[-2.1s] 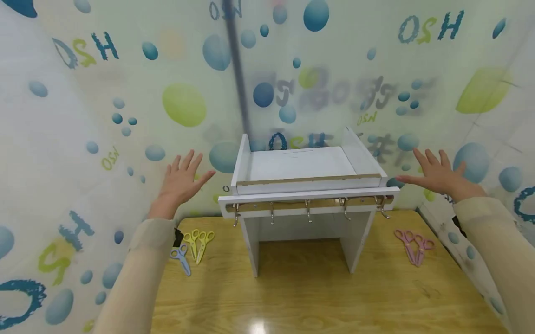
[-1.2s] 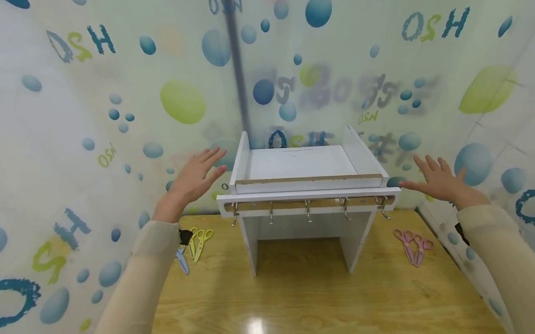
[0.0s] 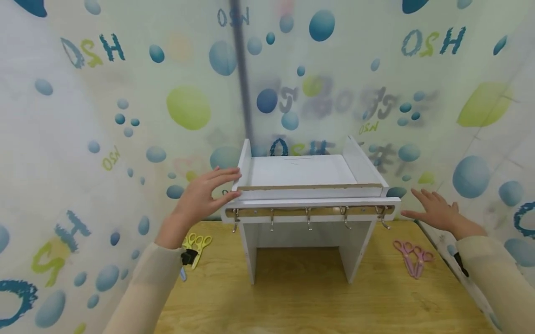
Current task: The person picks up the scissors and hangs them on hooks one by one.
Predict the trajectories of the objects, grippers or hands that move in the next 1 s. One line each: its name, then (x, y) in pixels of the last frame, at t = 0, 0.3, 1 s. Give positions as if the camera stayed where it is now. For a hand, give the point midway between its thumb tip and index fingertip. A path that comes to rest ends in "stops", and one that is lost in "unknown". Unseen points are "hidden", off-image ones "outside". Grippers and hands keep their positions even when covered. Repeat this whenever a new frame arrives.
right hand: (404, 200) (405, 205) (405, 221)

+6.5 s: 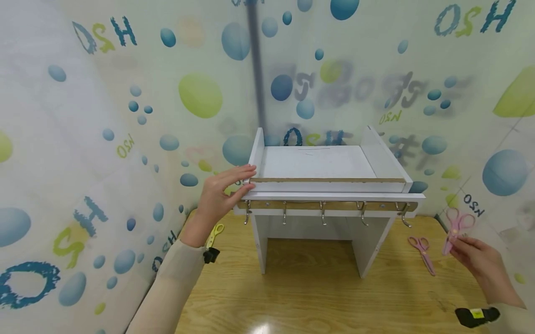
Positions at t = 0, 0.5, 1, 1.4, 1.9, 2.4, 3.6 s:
pink scissors: hidden (455, 219) (455, 215) (449, 218) (432, 232) (415, 241) (393, 242)

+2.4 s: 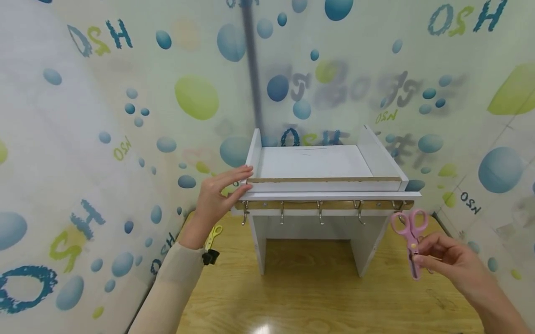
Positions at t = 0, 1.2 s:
pink scissors: (412, 239) (390, 241)
right hand: (413, 255) (388, 256)

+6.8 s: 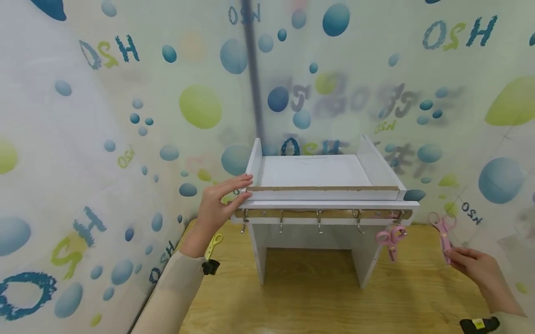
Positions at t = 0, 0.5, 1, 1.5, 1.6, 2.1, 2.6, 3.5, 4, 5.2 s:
pink scissors: (432, 252) (435, 237) (439, 218) (392, 236) (386, 239) (360, 249) (356, 250) (353, 241) stops

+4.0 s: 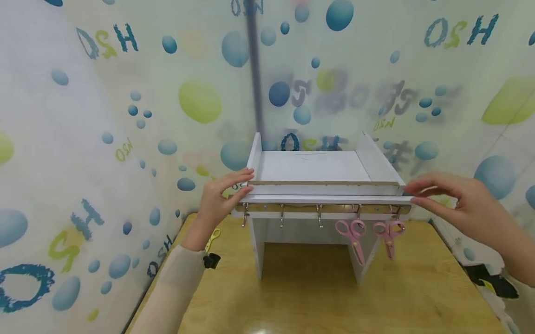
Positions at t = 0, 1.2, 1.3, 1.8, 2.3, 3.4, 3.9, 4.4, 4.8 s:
left hand: (248, 184) (248, 183) (248, 183) (241, 185) (203, 187) (167, 235) (169, 260) (174, 264) (175, 261)
right hand: (404, 199) (390, 195) (390, 196) (389, 195) (390, 195) (388, 195) stops

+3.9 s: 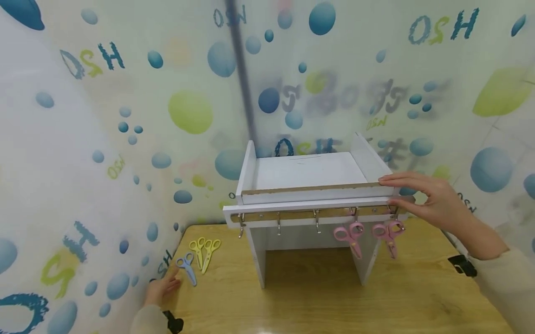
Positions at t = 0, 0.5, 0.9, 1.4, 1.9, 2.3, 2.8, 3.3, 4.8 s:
blue scissors: (188, 268) (188, 268) (186, 269) (184, 269) (182, 270) (174, 264) (182, 233) (230, 230) (313, 248)
left hand: (169, 275) (175, 279) (175, 277) (176, 277) (181, 281) (174, 271) (185, 242) (229, 246) (309, 261)

